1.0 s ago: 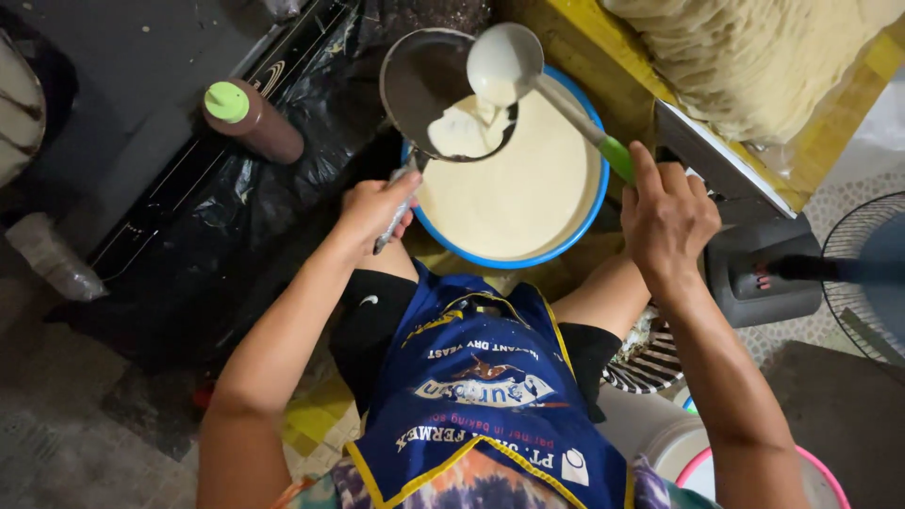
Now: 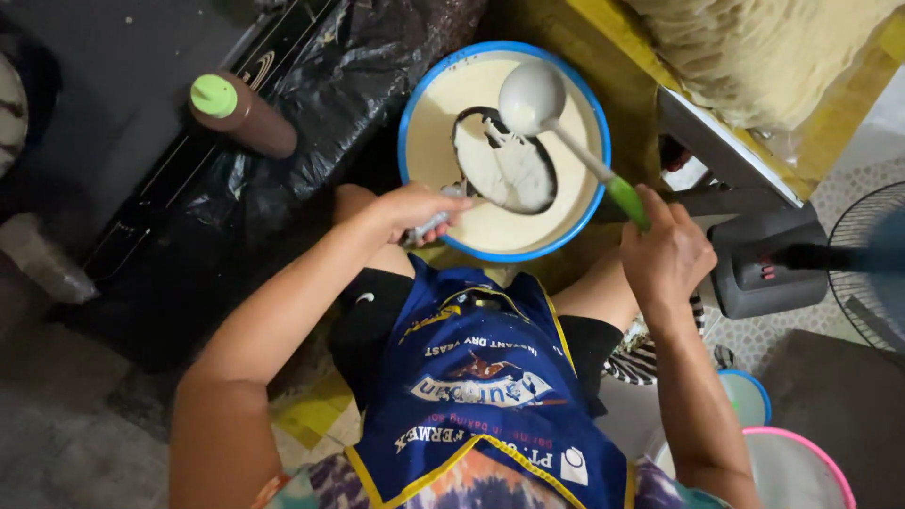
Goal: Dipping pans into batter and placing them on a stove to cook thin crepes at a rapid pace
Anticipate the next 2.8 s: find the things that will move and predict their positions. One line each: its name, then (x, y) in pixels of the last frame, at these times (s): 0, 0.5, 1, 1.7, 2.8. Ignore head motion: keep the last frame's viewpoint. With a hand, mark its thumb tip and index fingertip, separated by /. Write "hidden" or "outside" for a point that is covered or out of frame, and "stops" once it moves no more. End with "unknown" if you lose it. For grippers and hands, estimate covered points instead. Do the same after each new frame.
small frying pan: (502, 164) (551, 139) (570, 148) (510, 135) (453, 142)
ladle with green handle: (567, 137) (653, 109) (623, 100) (599, 189) (538, 227)
left hand: (470, 203)/(450, 225) (489, 250)/(480, 255) (517, 262)/(501, 270) (429, 226)/(398, 223) (441, 228)/(435, 237)
right hand: (635, 221)/(644, 189) (713, 234)/(729, 184) (709, 213)/(704, 160) (641, 247)/(648, 228) (402, 82)/(406, 87)

